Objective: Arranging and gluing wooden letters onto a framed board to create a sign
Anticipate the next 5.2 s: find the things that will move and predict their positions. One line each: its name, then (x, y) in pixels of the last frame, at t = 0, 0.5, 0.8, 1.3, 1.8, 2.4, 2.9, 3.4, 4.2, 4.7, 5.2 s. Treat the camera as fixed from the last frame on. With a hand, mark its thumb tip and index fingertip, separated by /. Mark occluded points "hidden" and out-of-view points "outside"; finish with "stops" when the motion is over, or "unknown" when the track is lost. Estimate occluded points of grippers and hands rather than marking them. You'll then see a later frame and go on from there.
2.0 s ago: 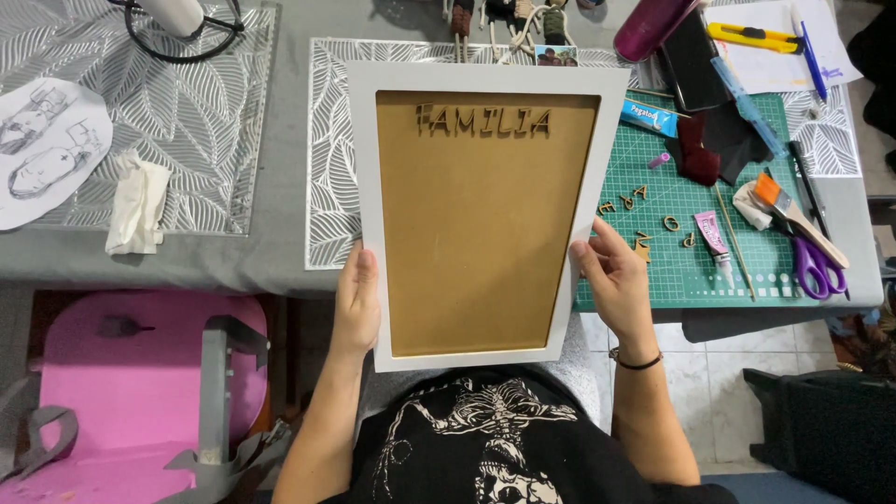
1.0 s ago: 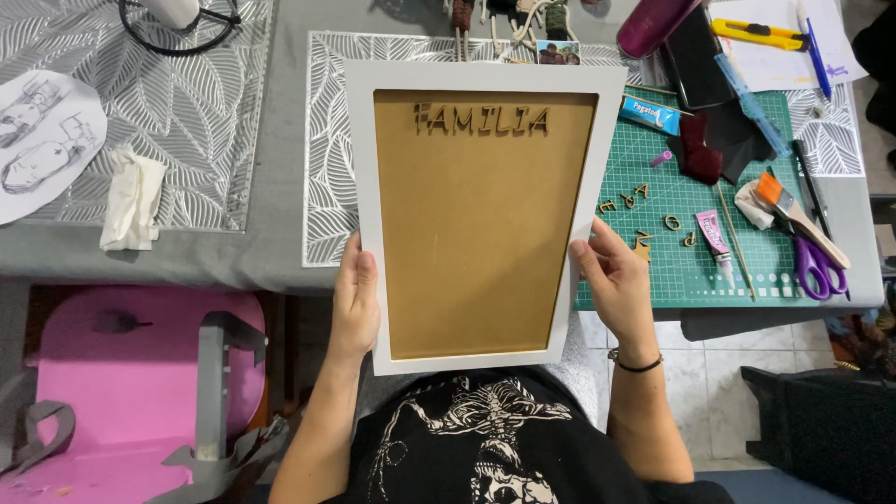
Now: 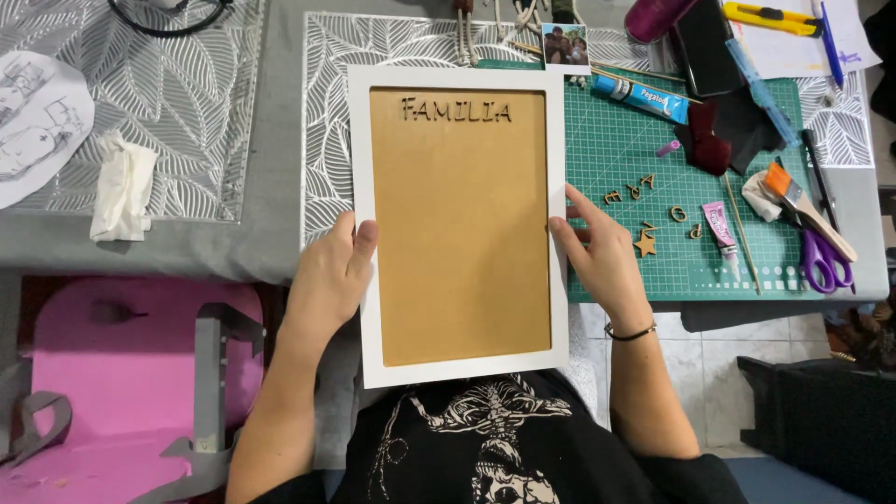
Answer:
white framed board with FAMILIA letters: (462, 225) (459, 219) (459, 221) (452, 223) (438, 224) (382, 231) (400, 228) stops
long wooden skewer: (647, 76) (647, 76) (647, 76) (647, 76) (647, 76) (667, 55) (685, 74) (665, 246) (661, 106) (643, 106) (637, 150)
left hand: (371, 224)/(361, 249) (388, 191)/(348, 225) (386, 181)/(336, 200) (369, 256)/(330, 271) (358, 263)/(339, 254) (301, 216)/(287, 189) (439, 188)/(382, 81) (514, 256)/(506, 253) (450, 186)/(486, 143) (436, 189)/(484, 149) (433, 190)/(482, 148)
right hand: (553, 220)/(568, 189) (540, 202)/(556, 175) (543, 186)/(563, 160) (622, 210)/(620, 196) (689, 69)/(686, 70) (657, 55)/(663, 58) (682, 75)/(679, 82) (677, 275)/(711, 237) (581, 135)/(589, 129) (530, 133)/(555, 130) (524, 143)/(540, 145)

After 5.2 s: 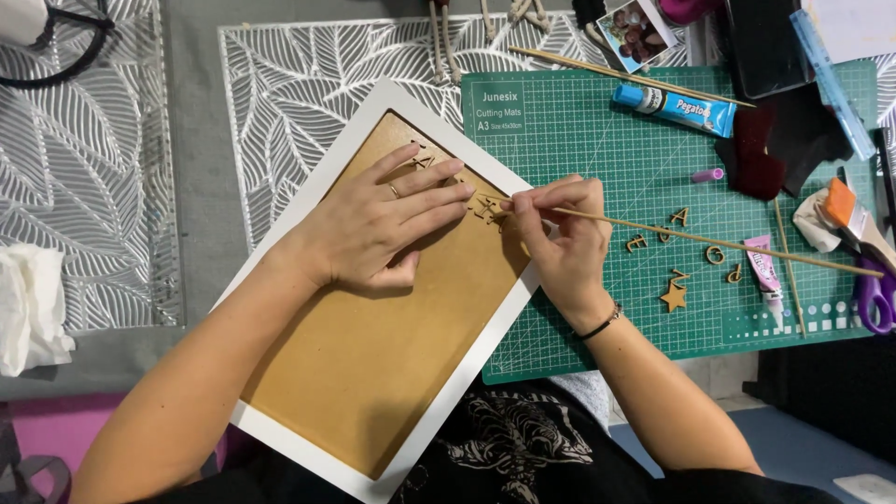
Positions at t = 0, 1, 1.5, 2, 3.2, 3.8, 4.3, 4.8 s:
long wooden skewer: (679, 235) (630, 290) (629, 293) (653, 240) (680, 213) (699, 229) (720, 291) (744, 292)
left hand: (414, 258)/(471, 205) (413, 258)/(472, 205) (413, 257)/(473, 204) (415, 253)/(470, 201) (412, 255)/(467, 201) (286, 267)/(268, 244) (312, 230)/(302, 200) (429, 302)/(422, 261)
right hand: (525, 199)/(545, 201) (496, 214)/(511, 222) (491, 220)/(507, 228) (514, 203)/(538, 208) (545, 187)/(572, 191) (579, 218)/(595, 220) (596, 282)/(619, 285) (625, 278)/(649, 283)

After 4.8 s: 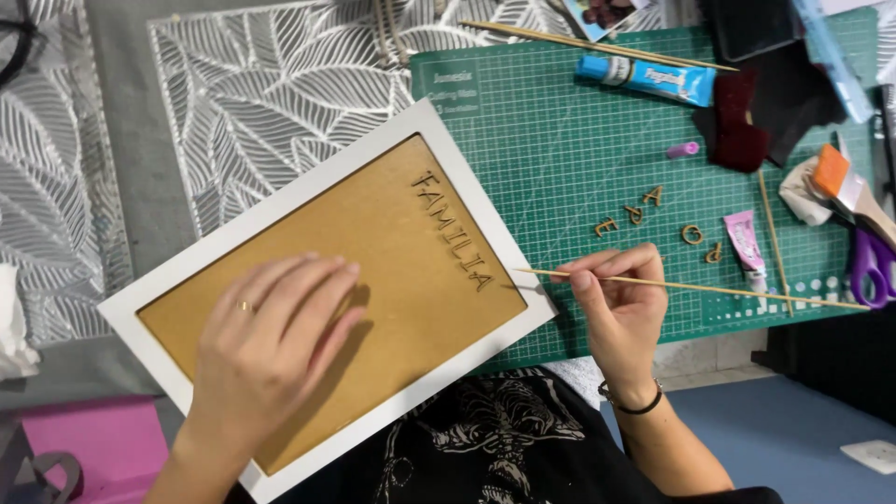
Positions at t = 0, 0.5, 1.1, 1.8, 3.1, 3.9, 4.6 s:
long wooden skewer: (693, 287) outside outside (864, 378) (685, 348) (635, 339) (616, 346)
left hand: (364, 308)/(350, 268) (421, 393)/(419, 372) (717, 363)/(741, 322) (759, 249)/(791, 224) (418, 303)/(450, 274) (415, 299)/(452, 255) (414, 304)/(456, 253)
right hand: (578, 271)/(604, 275) (850, 342)/(867, 344) (867, 286)/(879, 304) (839, 281)/(830, 292) (549, 296)/(579, 305) (509, 275)/(528, 277) (505, 274)/(515, 279)

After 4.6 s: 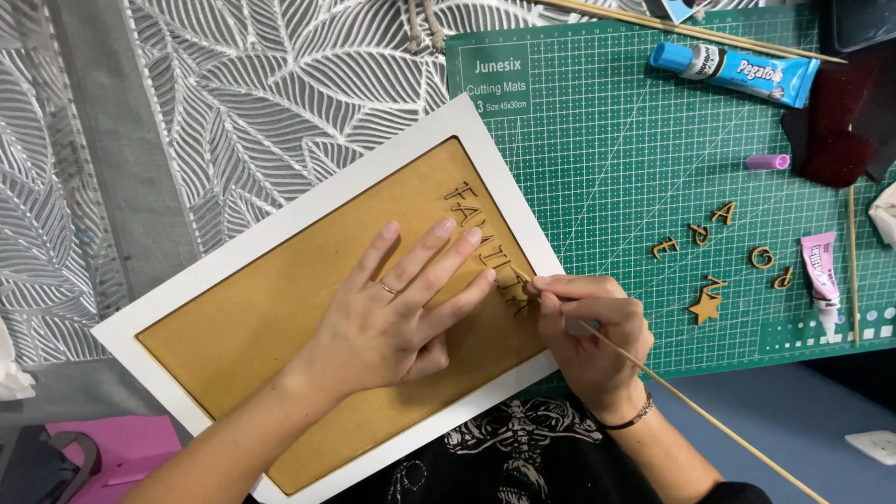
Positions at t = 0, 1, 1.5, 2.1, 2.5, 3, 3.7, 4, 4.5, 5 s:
long wooden skewer: (679, 398) (699, 386) (711, 358) (717, 294) (751, 302) (716, 268) (696, 306) (694, 300) (700, 288) (705, 274)
left hand: (440, 325)/(492, 274) (438, 331)/(491, 274) (452, 328)/(493, 272) (439, 327)/(491, 275) (432, 321)/(488, 275) (435, 335)/(483, 275) (435, 319)/(475, 243) (429, 311)/(474, 242) (433, 307)/(473, 241) (437, 306)/(474, 240)
right hand: (547, 298)/(559, 305) (550, 302)/(572, 308) (541, 297)/(567, 300) (572, 280)/(600, 281) (633, 271)/(667, 267) (556, 253)/(594, 252) (534, 262)/(570, 268) (532, 256)/(565, 264) stops

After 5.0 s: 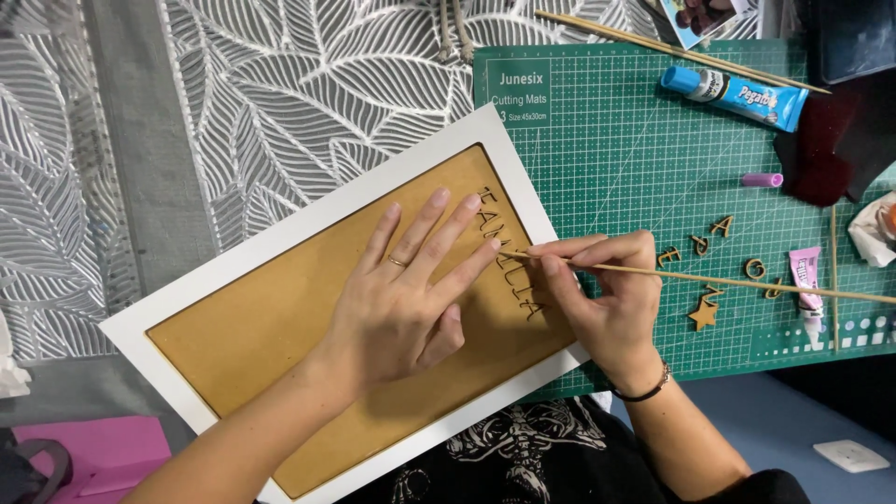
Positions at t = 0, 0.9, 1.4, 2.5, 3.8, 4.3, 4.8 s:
long wooden skewer: (714, 280) (715, 278) (725, 276) (754, 264) outside outside outside
left hand: (455, 307)/(494, 244) (454, 306)/(493, 245) (457, 304)/(493, 245) (455, 314)/(496, 248) (468, 315)/(461, 250) (470, 314)/(460, 249) (463, 311)/(464, 258)
right hand: (549, 260)/(581, 262) (544, 254)/(550, 260) (559, 249)/(573, 261) (615, 254)/(655, 258) outside outside outside

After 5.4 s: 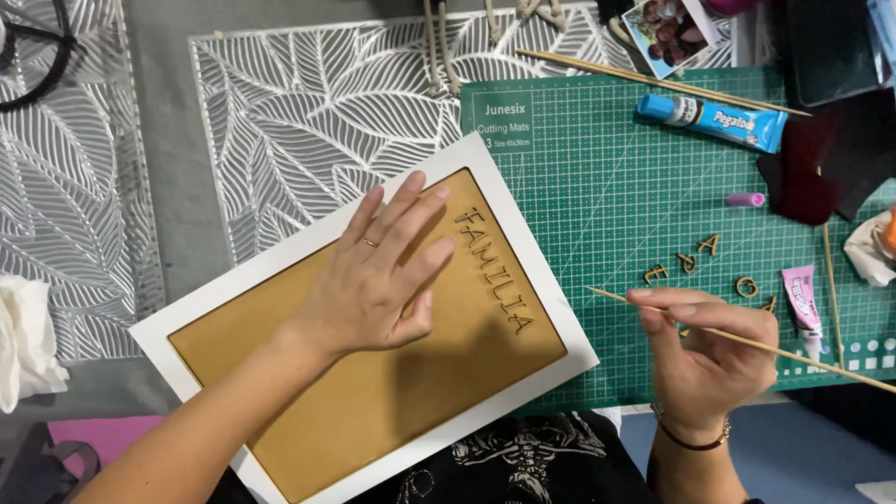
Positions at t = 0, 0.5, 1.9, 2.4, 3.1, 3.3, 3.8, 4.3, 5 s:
long wooden skewer: (763, 346) (685, 313) (687, 359) (679, 298) (713, 273) (669, 223) (658, 215) (656, 210) (656, 208)
left hand: (425, 288)/(449, 249) (429, 275)/(451, 213) (441, 315)/(475, 279) (443, 322)/(474, 277) (446, 333)/(484, 290) (445, 334)/(485, 283) (451, 331)/(482, 284) (450, 323)/(478, 289) (449, 303)/(481, 289)
right hand: (648, 304)/(678, 311) (560, 263)/(585, 267) (576, 309)/(594, 317) (585, 280)/(595, 273) (605, 283)/(630, 267) (562, 262)/(583, 245) (556, 262)/(581, 243) (553, 260)/(576, 246) (543, 263)/(564, 252)

